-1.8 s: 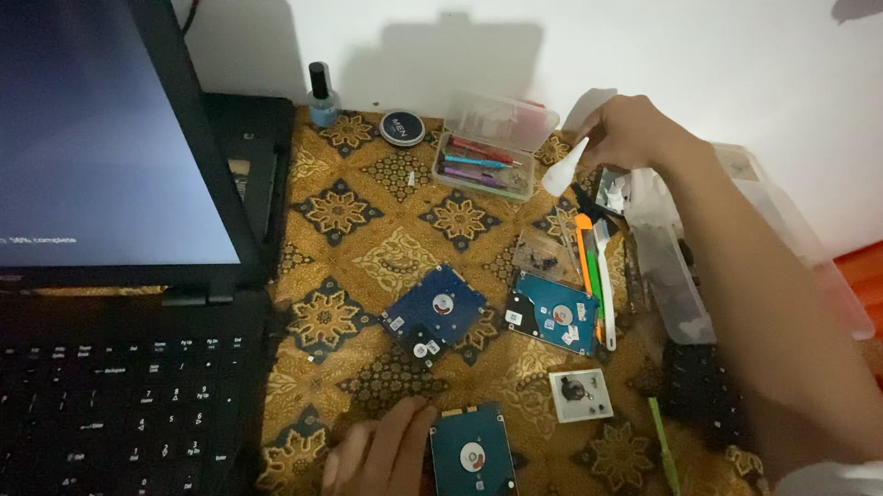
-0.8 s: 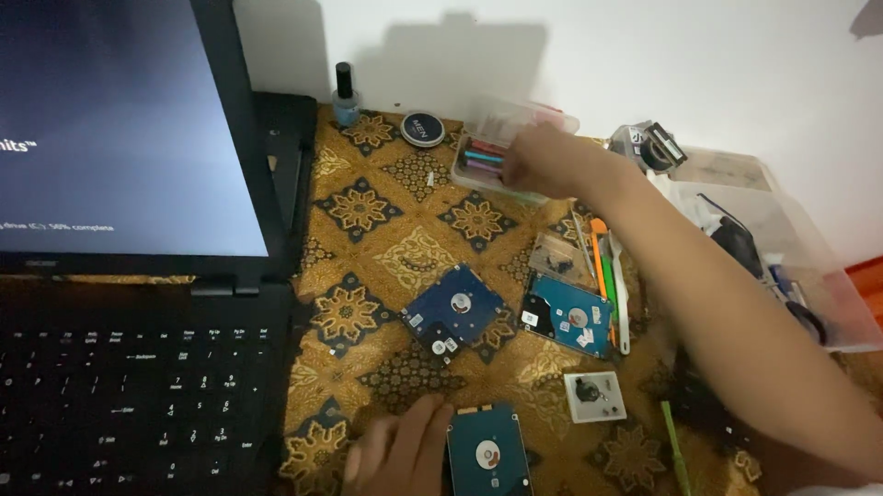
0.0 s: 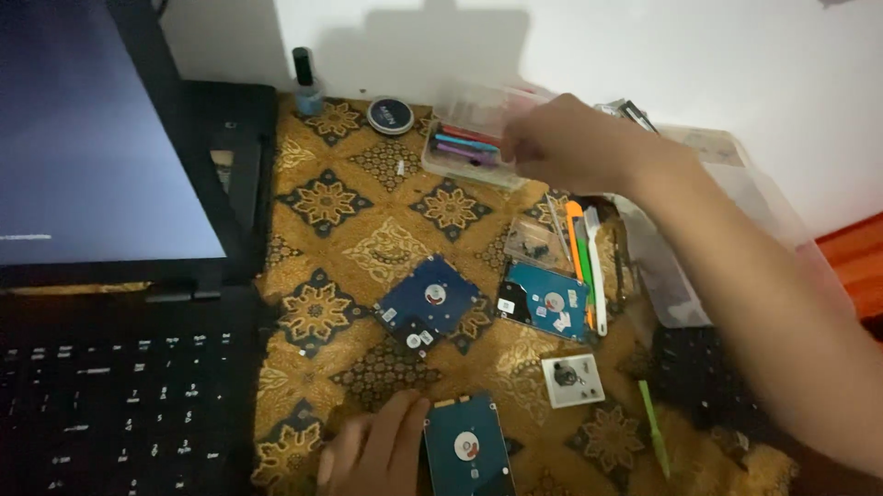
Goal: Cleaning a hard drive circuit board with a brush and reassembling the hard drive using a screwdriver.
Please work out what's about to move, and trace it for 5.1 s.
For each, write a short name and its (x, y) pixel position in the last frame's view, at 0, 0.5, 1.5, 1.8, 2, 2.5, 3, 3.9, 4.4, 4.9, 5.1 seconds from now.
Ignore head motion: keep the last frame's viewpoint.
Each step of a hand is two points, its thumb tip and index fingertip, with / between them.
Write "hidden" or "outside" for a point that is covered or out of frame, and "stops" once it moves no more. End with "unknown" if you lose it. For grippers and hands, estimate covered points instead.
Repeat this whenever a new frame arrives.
loose black laptop keyboard: (701, 375) (701, 375) (701, 375) (701, 375) (701, 375) (701, 375) (701, 375) (701, 375) (805, 382) (831, 413) outside
left hand: (413, 440)/(430, 398) (414, 450)/(433, 401) (430, 432)/(434, 402) (430, 425)/(420, 401) (430, 424)/(423, 396) (434, 445)/(432, 405) (470, 480)/(437, 390) outside/(430, 384) (431, 460)/(430, 390) (438, 474)/(429, 387) (421, 477)/(417, 385)
right hand: (521, 166)/(508, 169) (636, 196)/(609, 220) (506, 149)/(475, 148) (487, 127)/(482, 156) (468, 142)/(452, 170) (539, 188)/(519, 194) (674, 373)/(663, 375) (748, 365)/(737, 347) (777, 452)/(774, 330) (827, 483)/(797, 355) outside/(877, 358)

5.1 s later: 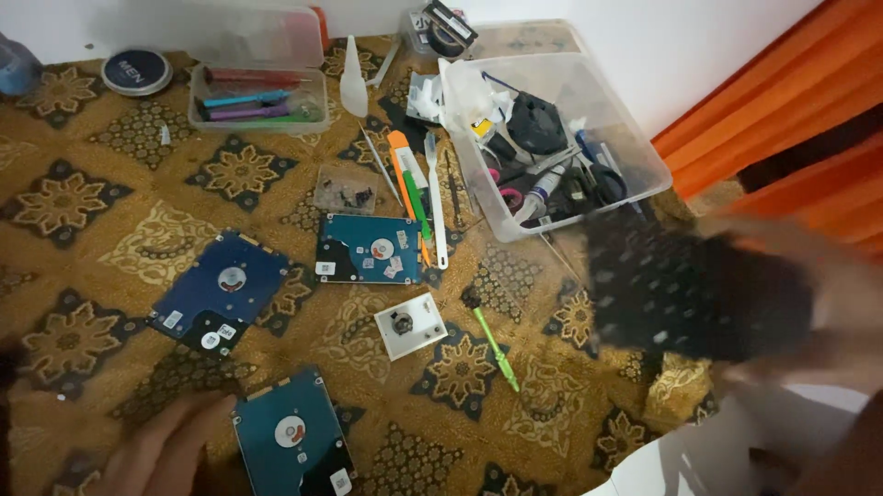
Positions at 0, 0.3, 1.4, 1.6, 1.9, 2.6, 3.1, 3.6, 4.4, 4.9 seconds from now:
loose black laptop keyboard: (704, 292) (748, 127) (532, 57) (540, 61) (540, 66) (550, 76) stops
left hand: (263, 481)/(241, 387) (228, 467)/(244, 392) (283, 458)/(258, 397) (279, 456)/(258, 396) (285, 470)/(258, 400) (273, 469)/(248, 396) outside/(237, 389) outside/(236, 394) outside/(227, 400) outside/(224, 403)
right hand: (719, 381)/(683, 232) (803, 146)/(785, 34) (540, 116)/(525, 5) (540, 117)/(530, 10) (538, 112)/(528, 10) (467, 221)/(465, 208) (460, 238)/(470, 224) (460, 235)/(471, 212) (457, 213)/(466, 185) (465, 206)/(468, 192)

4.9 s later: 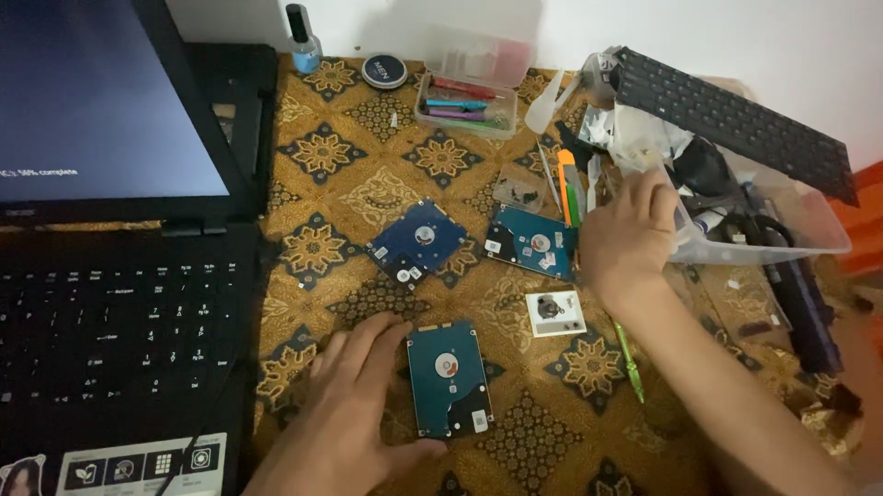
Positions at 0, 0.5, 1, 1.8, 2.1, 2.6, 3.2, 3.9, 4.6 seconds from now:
metal tweezers: hidden hidden hidden (609, 262) (548, 347) (576, 397) (548, 361) (538, 349) (533, 345)
left hand: (450, 443)/(409, 321) (454, 443)/(410, 320) (456, 441)/(410, 321) (446, 435)/(412, 317) (455, 443)/(422, 315) (459, 423)/(433, 317) (455, 425)/(422, 316) (451, 411)/(427, 320) (449, 415)/(420, 316)
right hand: (615, 223)/(617, 213) (618, 231)/(618, 214) (612, 198)/(632, 176) (604, 275)/(605, 288) (577, 325)/(576, 320) (616, 408)/(579, 380) (555, 360)/(546, 348) (537, 348)/(533, 348) (536, 344)/(528, 349)

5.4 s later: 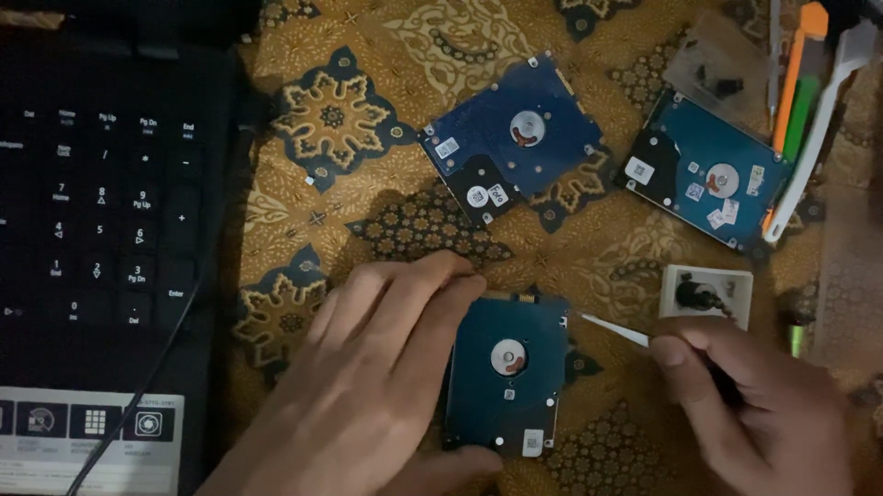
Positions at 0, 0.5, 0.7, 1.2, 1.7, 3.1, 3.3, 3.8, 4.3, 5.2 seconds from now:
metal tweezers: (655, 344) (659, 343) (658, 342) (666, 340) (750, 394) outside outside outside outside outside
teal hard drive circuit board: (508, 358) (510, 357) (511, 357) (515, 359) (520, 356) (569, 425) (587, 420) (604, 432) (608, 474) (593, 455)
left hand: (518, 461)/(491, 277) (518, 457)/(494, 275) (518, 459)/(498, 278) (528, 454)/(510, 273) outside/(493, 253) (462, 410)/(617, 411) (469, 401)/(631, 417) (498, 464)/(559, 387) (529, 482)/(515, 359) (498, 413)/(538, 376)
right hand: (663, 349)/(643, 343) (663, 343)/(643, 350) (666, 337)/(646, 351) (677, 341)/(650, 354) (756, 375)/(705, 372) (657, 460)/(743, 443) (667, 434)/(773, 442) (693, 440)/(795, 440) (744, 440)/(832, 435) (711, 418)/(811, 412)

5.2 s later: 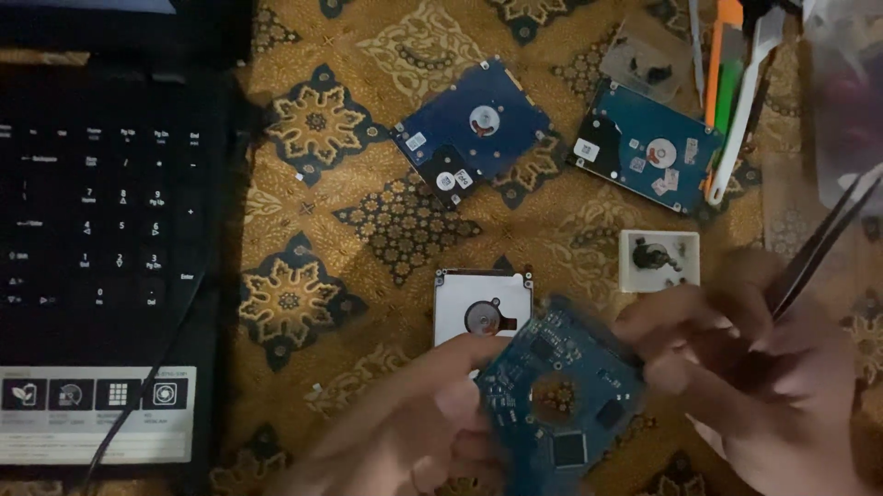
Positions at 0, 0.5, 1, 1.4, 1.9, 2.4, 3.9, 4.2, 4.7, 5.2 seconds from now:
metal tweezers: (814, 255) (708, 328) (649, 368) (642, 386) stops
teal hard drive circuit board: (559, 400) (486, 367) (421, 294) (412, 311) (412, 321) (436, 323) (432, 280) (425, 276) (424, 275) (426, 283)
white toothbrush: (745, 107) (745, 107) (745, 107) (745, 107) (776, 98) (873, 101) (603, 350) (595, 370) (596, 377) (601, 394)
left hand: (465, 356)/(512, 343) (362, 274)/(515, 271) (252, 239)/(405, 192) (250, 250)/(402, 207) (253, 256)/(401, 221) (266, 244)/(432, 209) (266, 224)/(439, 172) (256, 227)/(429, 164) (253, 218)/(428, 162) (251, 225)/(429, 170)
right hand: (657, 356)/(734, 338) (716, 369)/(757, 393) (626, 373)/(650, 373) (796, 254)/(787, 262) (752, 171)/(774, 176) (836, 215)/(879, 181) (659, 356)/(653, 351) (652, 362)/(651, 352) (651, 372)/(647, 358) (656, 374)/(672, 381)

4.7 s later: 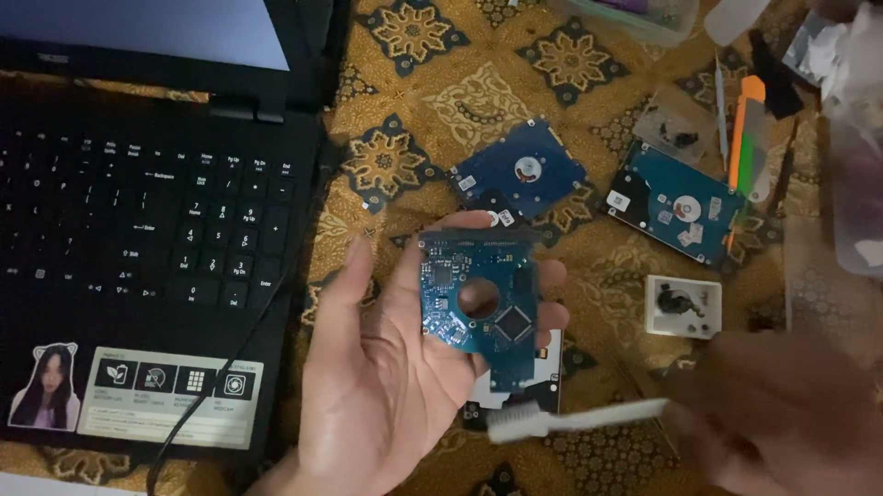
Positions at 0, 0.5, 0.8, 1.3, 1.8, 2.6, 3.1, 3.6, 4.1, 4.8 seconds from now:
teal hard drive circuit board: (480, 300) (482, 307) (514, 330) (523, 337) (524, 344) (538, 350) (539, 351) (545, 353) (542, 350) (526, 348)
white toothbrush: (614, 413) (618, 431) (584, 387) (592, 374) (653, 340) (671, 339) (629, 369) (625, 402) (631, 432) (713, 393)
left hand: (354, 245)/(489, 211) (351, 250)/(490, 217) (381, 255)/(534, 240) (385, 258)/(548, 247) (386, 263)/(546, 252) (399, 271)/(558, 258) (396, 265)/(556, 261) (402, 268)/(560, 263) (395, 268)/(558, 264) (377, 263)/(546, 256)
right hand: (667, 410)/(663, 398) (671, 412)/(687, 420) (646, 379)/(659, 397) (644, 376)/(662, 407) (718, 352)/(703, 347) (714, 352)/(720, 375) (674, 363)/(673, 358) (658, 387)/(662, 408) (653, 399)/(663, 414) (747, 386)/(751, 389)

